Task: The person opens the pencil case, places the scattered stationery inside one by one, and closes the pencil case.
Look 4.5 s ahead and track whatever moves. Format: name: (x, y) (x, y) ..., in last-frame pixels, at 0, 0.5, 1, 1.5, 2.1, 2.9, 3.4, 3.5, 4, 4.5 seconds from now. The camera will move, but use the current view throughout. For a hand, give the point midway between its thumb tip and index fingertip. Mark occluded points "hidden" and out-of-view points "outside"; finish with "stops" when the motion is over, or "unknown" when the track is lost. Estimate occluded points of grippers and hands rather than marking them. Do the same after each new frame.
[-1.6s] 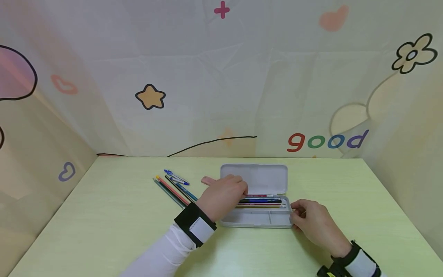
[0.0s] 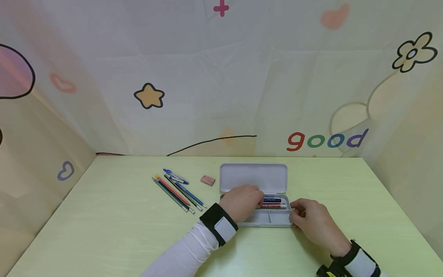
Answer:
red pencil: (265, 205) (264, 207) (264, 207) (264, 207) (254, 207) stops
left hand: (258, 201) (258, 202) (258, 202) (259, 204) (255, 197) (225, 189) (202, 186) (196, 187) (178, 190) (177, 194)

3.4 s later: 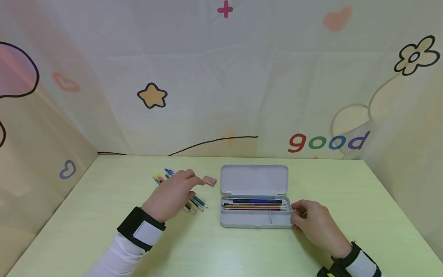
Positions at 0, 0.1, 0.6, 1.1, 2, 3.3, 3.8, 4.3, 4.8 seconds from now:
teal pencil with white eraser: (156, 181) (156, 181) (156, 181) (175, 199) (177, 201) (181, 204) (187, 203) (194, 201) (209, 194)
left hand: (203, 186) (197, 187) (180, 190) (179, 194) (180, 196) (183, 199) (191, 200) (196, 197) (208, 192)

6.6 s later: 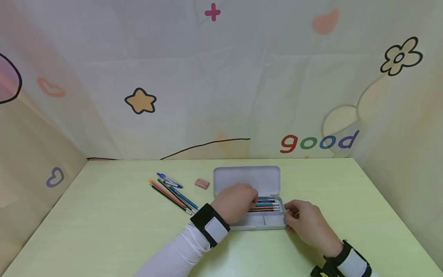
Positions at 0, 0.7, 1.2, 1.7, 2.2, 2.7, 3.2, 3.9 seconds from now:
left hand: (253, 199) (257, 206) (257, 207) (256, 206) (243, 201) (223, 198) (194, 196) (176, 197)

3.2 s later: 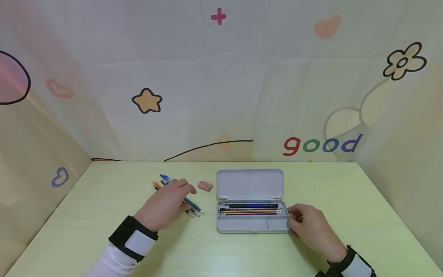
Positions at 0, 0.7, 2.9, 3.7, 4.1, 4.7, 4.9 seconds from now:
black pencil with white eraser: (188, 212) (176, 203) (176, 207) (196, 205) (204, 204) (219, 202) (225, 201)
left hand: (197, 196) (179, 197) (179, 203) (195, 201) (203, 199) (218, 197) (222, 197)

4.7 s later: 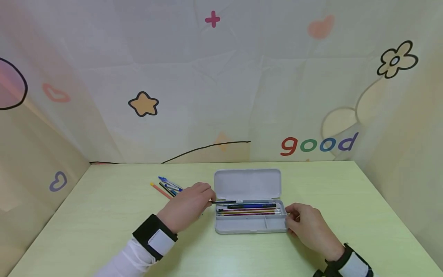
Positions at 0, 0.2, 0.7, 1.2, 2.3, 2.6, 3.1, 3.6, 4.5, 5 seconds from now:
black pencil with white eraser: (217, 202) (223, 201) (234, 201) (245, 198) (259, 200) (258, 201) (260, 202) (262, 202) (249, 202) (249, 202)
left hand: (216, 198) (220, 198) (230, 196) (241, 194) (252, 197) (251, 196) (252, 197) (254, 198) (245, 194) (232, 192)

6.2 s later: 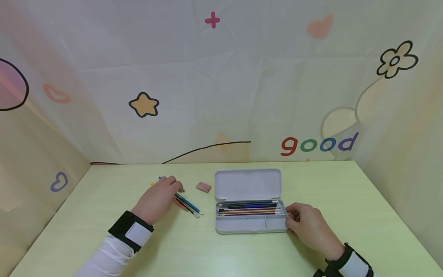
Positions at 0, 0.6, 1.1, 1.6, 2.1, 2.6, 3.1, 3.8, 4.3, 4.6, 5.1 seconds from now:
orange pen with yellow end: (178, 204) (175, 201) (175, 204) (174, 206) (172, 207) (176, 205) (185, 203) (197, 201) (211, 201) (222, 199) (233, 198)
left hand: (183, 190) (179, 195) (179, 198) (177, 201) (176, 201) (179, 201) (186, 201) (196, 200) (208, 199) (217, 198) (227, 195)

